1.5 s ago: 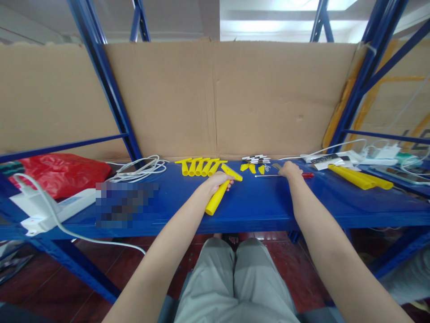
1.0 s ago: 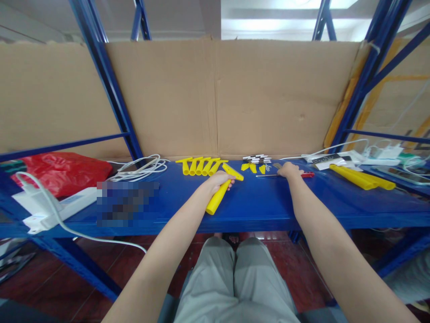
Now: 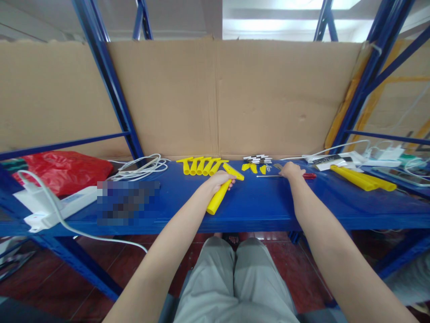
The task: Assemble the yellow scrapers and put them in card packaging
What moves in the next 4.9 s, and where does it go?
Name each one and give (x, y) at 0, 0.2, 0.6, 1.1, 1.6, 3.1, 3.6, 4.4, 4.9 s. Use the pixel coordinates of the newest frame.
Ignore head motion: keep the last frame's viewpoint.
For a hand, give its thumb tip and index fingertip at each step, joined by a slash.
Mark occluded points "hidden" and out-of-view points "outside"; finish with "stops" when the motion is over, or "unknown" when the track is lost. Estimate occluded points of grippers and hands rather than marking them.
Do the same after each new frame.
red-handled screwdriver: (304, 176) (304, 176) (304, 176) (304, 176) (304, 176) (304, 176) (304, 176) (293, 176) (285, 171)
left hand: (236, 178)/(236, 178) (236, 178)/(236, 177) (237, 178)/(236, 177) (233, 175)/(235, 174) (233, 173)/(235, 170) (236, 173)/(237, 170) (232, 173)/(234, 169) (228, 171)/(228, 169) (230, 174)/(227, 172)
right hand: (280, 173)/(285, 168) (280, 172)/(283, 168) (275, 170)/(276, 168) (239, 166)/(238, 167) (237, 166)/(237, 168) (236, 170)/(238, 170) (240, 163)/(240, 165) (294, 174)/(291, 173) unknown

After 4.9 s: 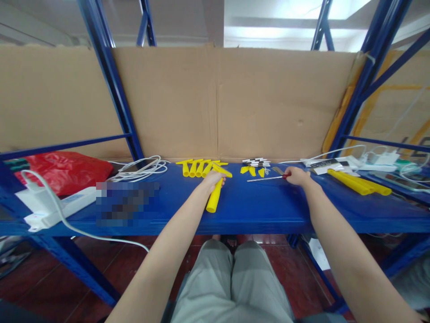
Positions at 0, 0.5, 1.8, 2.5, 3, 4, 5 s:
red-handled screwdriver: (283, 175) (273, 169) (271, 170) (261, 172) (259, 175) (257, 167) (258, 169)
left hand: (229, 176)/(226, 174) (230, 178)/(227, 177) (229, 179)/(229, 179) (221, 178)/(222, 179) (219, 178)/(220, 177) (218, 176)/(219, 177) (216, 175)/(218, 178)

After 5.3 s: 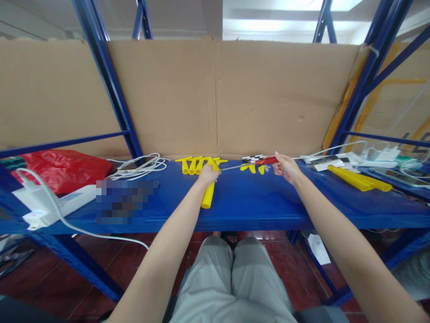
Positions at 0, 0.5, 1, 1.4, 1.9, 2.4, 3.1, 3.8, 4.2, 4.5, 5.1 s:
right hand: (271, 150)/(274, 158) (272, 151)/(273, 160) (271, 154)/(275, 164) (272, 152)/(275, 165) (270, 157)/(272, 162) (269, 152)/(274, 165) (269, 158)/(271, 166) (274, 153)/(269, 157) (272, 155)/(273, 160) (270, 153)/(273, 163) (271, 152)/(279, 165)

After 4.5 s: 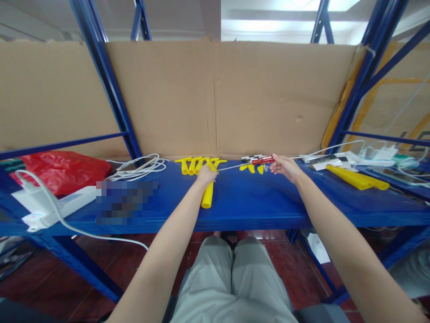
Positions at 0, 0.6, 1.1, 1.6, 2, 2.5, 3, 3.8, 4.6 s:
right hand: (269, 153)/(272, 162) (270, 152)/(278, 165) (268, 154)/(271, 163) (268, 157)/(270, 158) (269, 152)/(274, 163) (269, 154)/(276, 166) (267, 155)/(271, 165) (268, 160)/(266, 154) (268, 155)/(272, 163)

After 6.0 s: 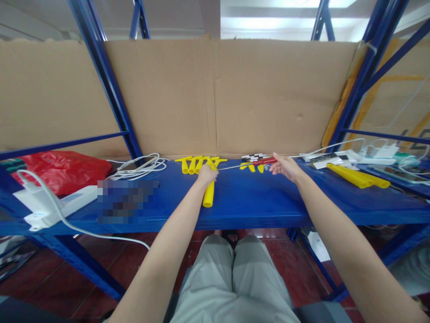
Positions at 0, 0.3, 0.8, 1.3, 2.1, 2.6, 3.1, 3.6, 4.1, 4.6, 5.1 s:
yellow plastic scraper: (210, 185) (210, 185) (210, 185) (211, 186) (212, 185) (216, 182) (216, 168) (218, 178) stops
red-handled screwdriver: (256, 163) (257, 163) (258, 165) (259, 165) (274, 174) stops
left hand: (215, 173)/(216, 174) (216, 174)/(216, 174) (217, 174)/(217, 174) (218, 174)/(219, 175) (218, 174)/(219, 175) (223, 172)/(219, 164) (226, 167)/(230, 156) (228, 176)/(235, 169) stops
right hand: (271, 152)/(270, 160) (270, 151)/(270, 162) (270, 156)/(268, 164) (274, 156)/(271, 161) (288, 171)/(286, 175) (289, 169)/(294, 170) (276, 165)/(273, 165) (270, 167)/(264, 170) stops

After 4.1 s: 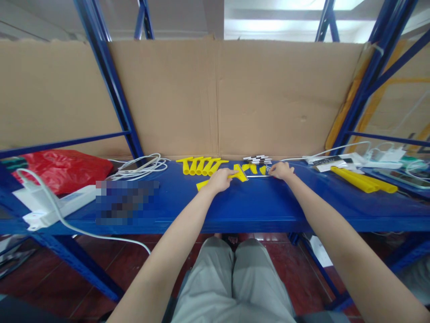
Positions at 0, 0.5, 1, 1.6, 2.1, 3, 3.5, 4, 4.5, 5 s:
right hand: (270, 173)/(268, 174) (271, 173)/(269, 174) (272, 172)/(269, 174) (256, 164)/(252, 167) (241, 168)/(240, 171) (243, 169)/(242, 171) (242, 171)/(241, 174) (241, 175)/(241, 177) stops

